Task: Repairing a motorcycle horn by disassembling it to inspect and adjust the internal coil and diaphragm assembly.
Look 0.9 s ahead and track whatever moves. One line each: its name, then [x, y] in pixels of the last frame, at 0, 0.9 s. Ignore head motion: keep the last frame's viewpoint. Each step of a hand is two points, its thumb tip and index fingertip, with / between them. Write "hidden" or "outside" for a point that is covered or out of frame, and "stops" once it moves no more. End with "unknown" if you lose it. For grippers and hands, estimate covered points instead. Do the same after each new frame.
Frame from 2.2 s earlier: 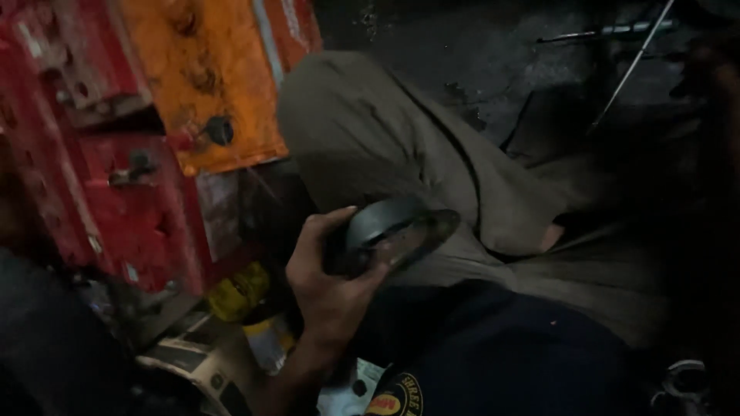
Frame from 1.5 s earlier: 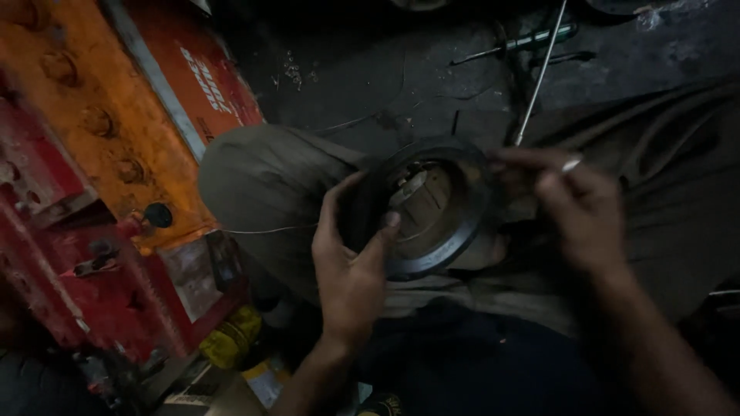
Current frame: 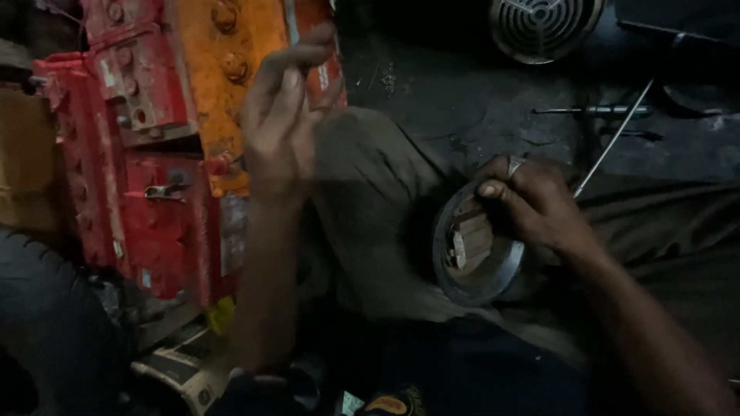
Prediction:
right hand: [482, 185]/[479, 188] [533, 196]/[533, 186]

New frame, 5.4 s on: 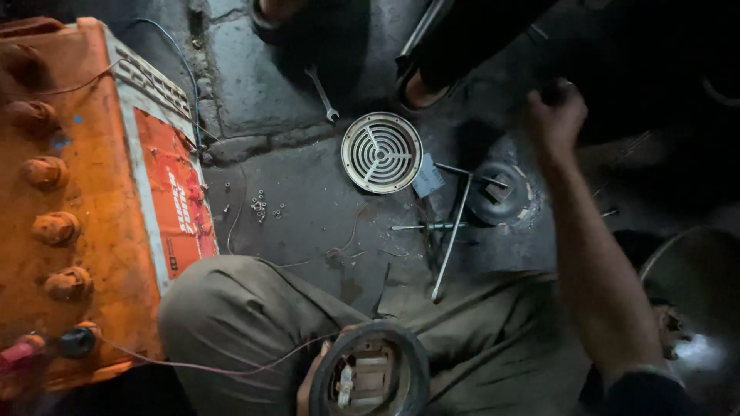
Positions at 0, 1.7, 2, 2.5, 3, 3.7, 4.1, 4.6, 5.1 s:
round dark metal horn housing with coil: hidden [336, 406] outside outside outside outside outside outside outside
right hand: [536, 94]/[549, 84] outside outside outside outside outside outside outside outside

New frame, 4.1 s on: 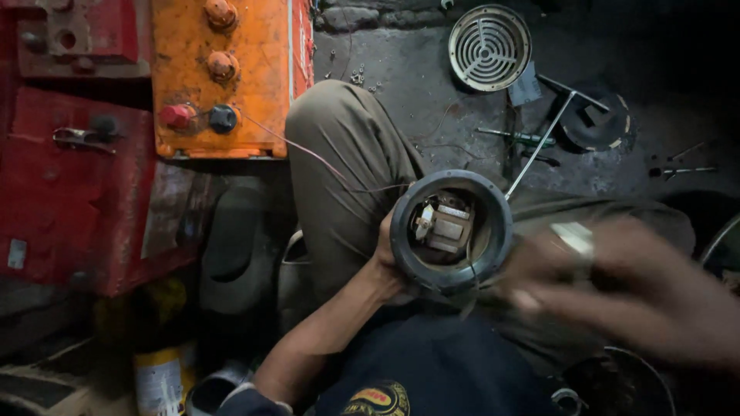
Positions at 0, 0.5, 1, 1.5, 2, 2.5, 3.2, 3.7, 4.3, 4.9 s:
round dark metal horn housing with coil: [451, 232] [447, 229] [449, 228] [448, 228] [443, 231] [443, 225] [368, 314] [369, 321] [358, 309] [347, 284]
thin beige gasket ring: [476, 277] [422, 239] [420, 238] [438, 234] [439, 232] [435, 224] [353, 299] [352, 322] [345, 324] [345, 339]
left hand: [412, 193]/[438, 197] [401, 198]/[447, 195] [407, 214]/[440, 195] [421, 217]/[443, 203] [406, 201]/[436, 197] [418, 240]/[449, 218] [310, 308]/[321, 271] [311, 359]/[294, 301] [299, 366]/[261, 295] [301, 394]/[272, 311]
right hand: [530, 302]/[514, 300] [489, 211]/[478, 188] [494, 291]/[470, 269] [513, 296]/[501, 278] [510, 294]/[500, 274] [467, 290]/[451, 271] [413, 356]/[393, 347] [412, 359]/[407, 297] [408, 303]/[408, 298] [400, 280]/[402, 272]

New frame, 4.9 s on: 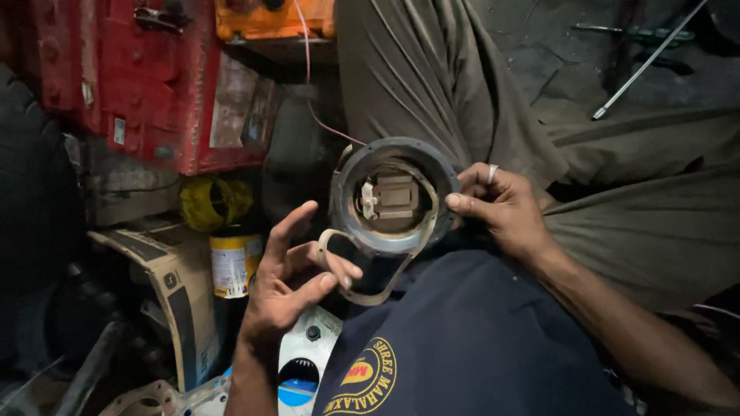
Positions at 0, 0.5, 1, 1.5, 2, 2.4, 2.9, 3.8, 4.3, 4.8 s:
round dark metal horn housing with coil: [395, 198] [391, 208] [370, 203] [387, 203] [429, 202] [466, 173] [480, 152] [510, 190] stops
thin beige gasket ring: [382, 240] [421, 266] [417, 249] [462, 271] [458, 271] [462, 246] [460, 236] [473, 230] [503, 232] [515, 240]
left hand: [334, 279]/[315, 204] [379, 329]/[367, 264] [383, 271]/[371, 197] [445, 278]/[482, 248] [406, 322]/[445, 296] [422, 277]/[453, 214] [425, 272]/[457, 204] [432, 256]/[461, 179] [494, 249]/[517, 168] [515, 256]/[551, 187]
right hand: [453, 200]/[456, 193] [453, 200]/[448, 196] [461, 199]/[456, 210] [413, 182]/[402, 164] [446, 174]/[442, 154] [452, 147]/[450, 131] [475, 118]/[484, 98] [550, 119]/[534, 115] [533, 192]/[515, 198] [524, 195]/[515, 197]

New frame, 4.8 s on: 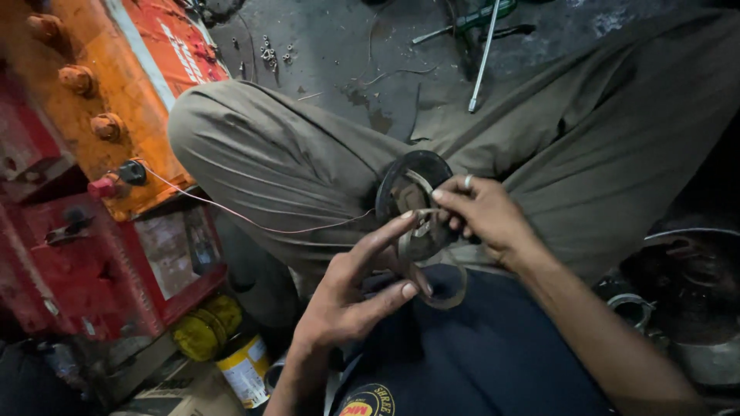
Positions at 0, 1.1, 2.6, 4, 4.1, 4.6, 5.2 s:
round dark metal horn housing with coil: [414, 202] [414, 202] [420, 208] [421, 219] [420, 222] [422, 217] [427, 217]
thin beige gasket ring: [434, 254] [474, 192] [425, 204] [418, 231] [424, 238] [450, 250] [427, 223]
left hand: [413, 290]/[410, 213] [423, 270]/[422, 209] [398, 259]/[391, 218] [381, 258]/[366, 239] [391, 262]/[375, 237] [423, 268]/[421, 248] [384, 246]/[369, 230]
right hand: [437, 196]/[434, 200] [493, 160]/[489, 169] [445, 158]/[446, 152] [427, 179]/[427, 169] stops

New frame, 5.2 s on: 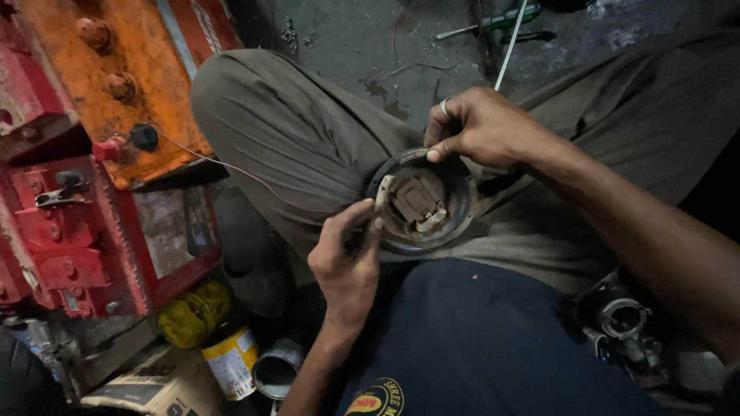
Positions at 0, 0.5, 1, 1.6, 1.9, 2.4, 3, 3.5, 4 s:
round dark metal horn housing with coil: [422, 200] [421, 200] [419, 198] [420, 198] [418, 198] [418, 202] [356, 225] [260, 168] [255, 155]
thin beige gasket ring: [423, 201] [415, 202] [416, 195] [418, 193] [416, 195] [416, 197] [353, 221] [255, 162] [250, 150]
left hand: [379, 218]/[366, 200] [373, 226]/[357, 199] [367, 202]/[348, 177] [379, 173]/[376, 155] [388, 174]/[380, 151] [396, 163]/[392, 149] [304, 190]/[303, 180] [222, 137]/[200, 114] [220, 145]/[185, 106]
right hand: [430, 156]/[430, 149] [430, 154]/[431, 147] [430, 154]/[429, 148] [428, 154]/[429, 148] [427, 157]/[428, 149] [427, 159]/[427, 152] [347, 164]/[352, 164] [249, 109]/[249, 109] [246, 108]/[239, 86]

